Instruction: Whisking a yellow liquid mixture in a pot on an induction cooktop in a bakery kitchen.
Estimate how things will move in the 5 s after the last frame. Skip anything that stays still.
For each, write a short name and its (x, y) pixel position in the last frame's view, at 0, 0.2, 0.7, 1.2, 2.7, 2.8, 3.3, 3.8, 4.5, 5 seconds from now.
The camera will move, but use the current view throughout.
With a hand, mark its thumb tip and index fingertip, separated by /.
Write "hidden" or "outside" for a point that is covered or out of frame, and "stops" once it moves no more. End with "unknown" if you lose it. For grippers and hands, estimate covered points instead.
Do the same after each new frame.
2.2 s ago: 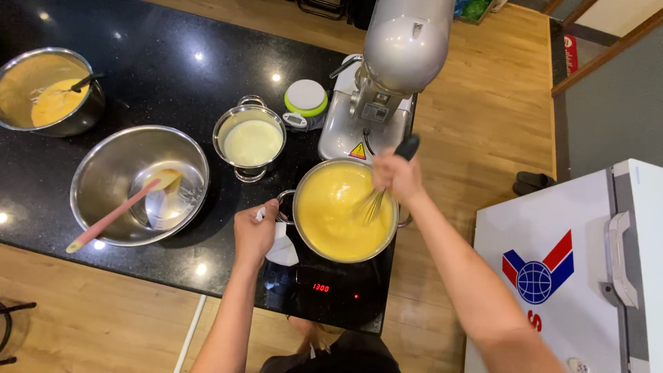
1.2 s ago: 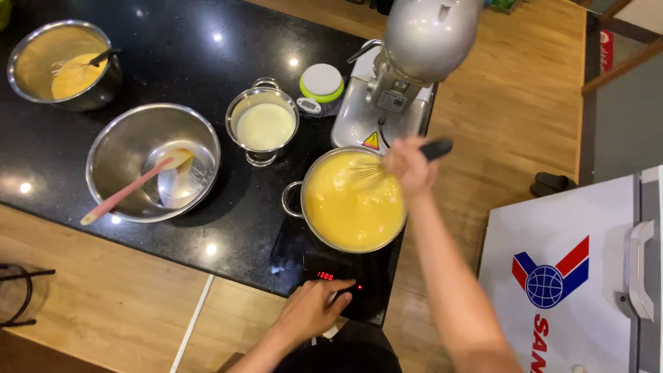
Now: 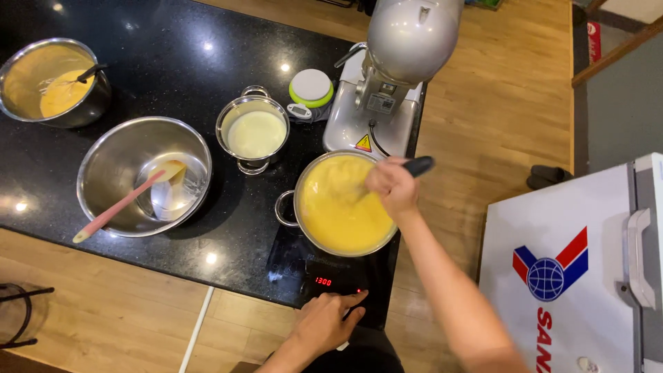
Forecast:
wire whisk with black handle: (381, 182) (401, 164) (401, 178) (384, 187) (380, 188) (380, 183) (378, 195) (364, 193) (372, 194) (352, 193)
two-handled steel pot of yellow mixture: (347, 203) (347, 203) (347, 203) (347, 203) (329, 215) (328, 217) (328, 217) (328, 217) (328, 217) (322, 217)
white paper towel: (342, 346) (339, 345) (288, 299) (292, 289) (249, 322) (240, 313) (229, 252) (238, 238) (240, 217) (256, 194)
left hand: (361, 310)/(367, 292) (358, 309)/(364, 291) (283, 252)/(305, 256) (279, 236)/(294, 246) (290, 270)/(282, 291) (281, 263)/(287, 279) (242, 196)/(253, 214) (252, 187)/(259, 201) (259, 169)/(266, 177) (292, 152)/(291, 167)
right hand: (381, 164)/(395, 180) (400, 140)/(419, 163) (389, 156)/(410, 167) (379, 168)/(390, 177) (376, 164)/(380, 179) (388, 165)/(399, 192) (371, 174)/(386, 185) (359, 179)/(376, 196) (369, 174)/(378, 183) (353, 180)/(365, 196)

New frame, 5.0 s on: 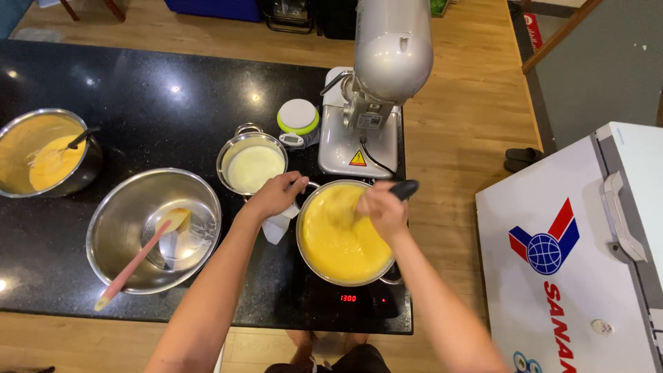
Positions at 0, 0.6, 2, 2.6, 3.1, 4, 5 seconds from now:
wire whisk with black handle: (372, 204) (378, 197) (394, 195) (390, 199) (381, 192) (398, 198) (375, 206)
white paper towel: (278, 224) (279, 249) (287, 254) (287, 255) (287, 257) stops
left hand: (305, 177)/(305, 191) (293, 196)/(294, 212) (293, 201)/(298, 217) (291, 202)/(296, 220) (291, 206)/(297, 222) (292, 212)/(298, 229) (286, 210)/(293, 226)
right hand: (371, 191)/(384, 204) (380, 182)/(392, 194) (382, 174)/(399, 184) (381, 180)/(395, 190) (386, 175)/(391, 185) (383, 185)/(395, 198) (371, 200)/(385, 207)

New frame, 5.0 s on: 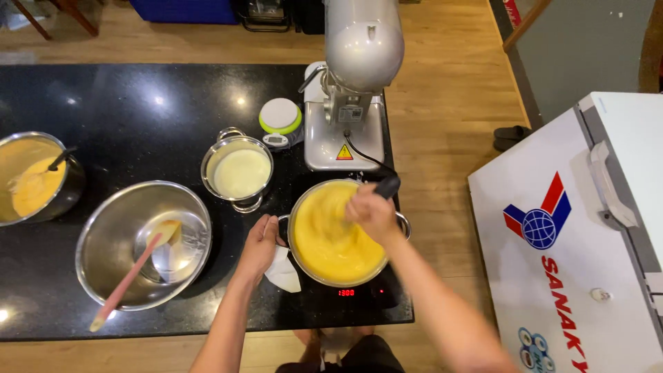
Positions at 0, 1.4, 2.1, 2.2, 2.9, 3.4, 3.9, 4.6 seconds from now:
wire whisk with black handle: (363, 207) (377, 199) (378, 207) (391, 187) (385, 188) (397, 198) (389, 199) (376, 209)
white paper towel: (283, 270) (273, 273) (287, 279) (284, 281) (283, 274) (311, 312) (344, 357) (297, 291)
left hand: (274, 219)/(283, 235) (273, 214)/(281, 224) (276, 227)/(290, 240) (274, 228)/(288, 242) (275, 218)/(288, 232) (350, 322)/(350, 313) (370, 308)/(368, 285) (276, 240)/(291, 255)
right hand: (358, 201)/(372, 207) (393, 176)/(389, 188) (368, 186)/(375, 186) (387, 164)/(401, 177) (393, 168)/(403, 180) (387, 183)/(394, 191) (396, 197)/(397, 199) (369, 195)/(385, 200)

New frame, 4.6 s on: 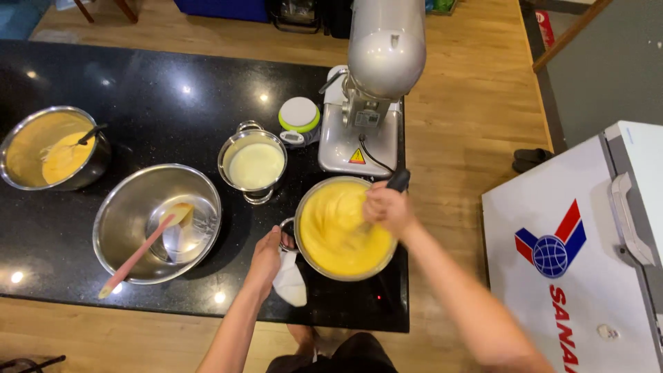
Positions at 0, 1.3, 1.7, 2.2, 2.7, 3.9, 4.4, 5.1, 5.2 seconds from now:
wire whisk with black handle: (377, 209) (394, 180) (371, 190) (384, 185) (369, 187) (372, 179) (374, 198) (379, 184) (367, 190)
two-handled steel pot of yellow mixture: (346, 228) (338, 222) stops
white paper towel: (289, 280) (271, 267) (272, 262) (273, 262) (277, 266) (281, 268) (275, 263) stops
left hand: (276, 227)/(289, 243) (278, 212)/(288, 232) (275, 207)/(285, 226) (274, 209)/(285, 230) (275, 214)/(289, 236) (277, 214)/(290, 233) (274, 211)/(287, 231) stops
right hand: (372, 194)/(388, 201) (394, 157)/(407, 171) (380, 173)/(381, 180) (371, 167)/(385, 177) (369, 172)/(381, 184) (372, 158)/(385, 174) (366, 184)/(381, 194) (372, 165)/(380, 168) (370, 177)/(378, 188)

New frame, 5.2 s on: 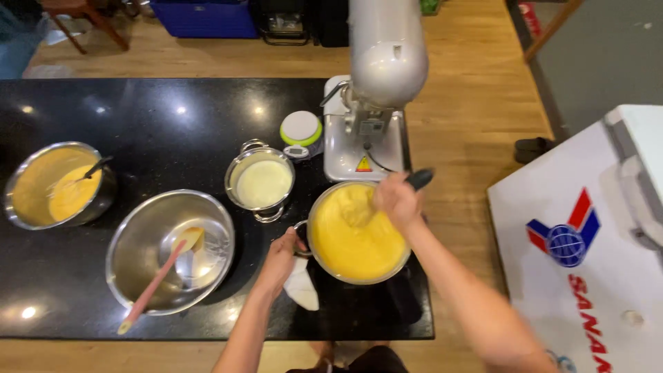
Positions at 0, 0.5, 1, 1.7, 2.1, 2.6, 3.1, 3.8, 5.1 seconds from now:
wire whisk with black handle: (385, 197) (408, 184) (409, 197) (397, 203) (391, 216) (402, 203) (419, 191) (414, 186) (394, 212)
two-handled steel pot of yellow mixture: (359, 232) (361, 230) (362, 232) (363, 238) (363, 238) (363, 238) (363, 238) (363, 238) (372, 238)
white paper towel: (301, 285) (300, 286) (295, 287) (277, 269) (274, 257) (270, 257) (283, 250) (297, 220) (293, 240)
left hand: (291, 230)/(308, 249) (293, 228)/(309, 249) (293, 229)/(302, 246) (270, 215)/(278, 231) (265, 203)/(275, 222) (260, 202)/(271, 221) (281, 195)/(287, 210) (316, 171)/(316, 183) (323, 193)/(321, 210)
right hand: (387, 183)/(396, 193) (403, 163)/(421, 177) (400, 182)/(402, 183) (409, 182)/(412, 192) (386, 199)/(399, 206) (414, 183)/(418, 191) (409, 175)/(423, 181) (417, 166)/(429, 176) (390, 198)/(404, 204)

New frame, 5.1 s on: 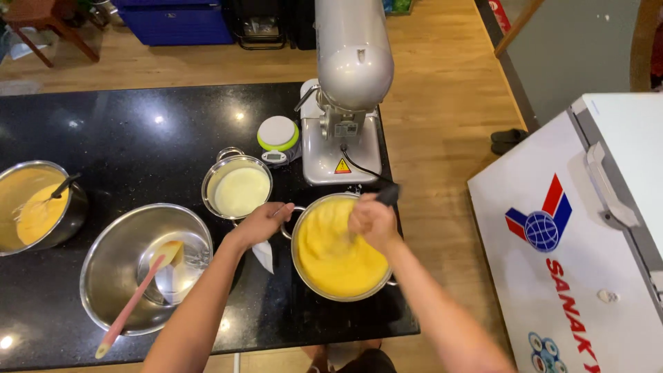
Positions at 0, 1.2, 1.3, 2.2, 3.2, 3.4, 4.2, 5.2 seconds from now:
wire whisk with black handle: (363, 220) (366, 201) (372, 222) (385, 224) (376, 201) (373, 220) (384, 188) (380, 207)
white paper towel: (263, 254) (282, 282) (282, 284) (284, 292) (285, 281) (281, 304) hidden (368, 368)
left hand: (292, 204)/(290, 221) (281, 226)/(283, 243) (277, 226)/(281, 242) (278, 234)/(280, 252) (271, 231)/(287, 236) (266, 246)/(281, 249) (397, 332)/(387, 296) (358, 330)/(340, 299)
right hand: (358, 206)/(371, 212) (362, 185)/(373, 194) (364, 211)/(381, 220) (370, 216)/(375, 216) (366, 187)/(378, 191) (363, 207)/(379, 214) (367, 173)/(391, 187) (365, 198)/(388, 200)

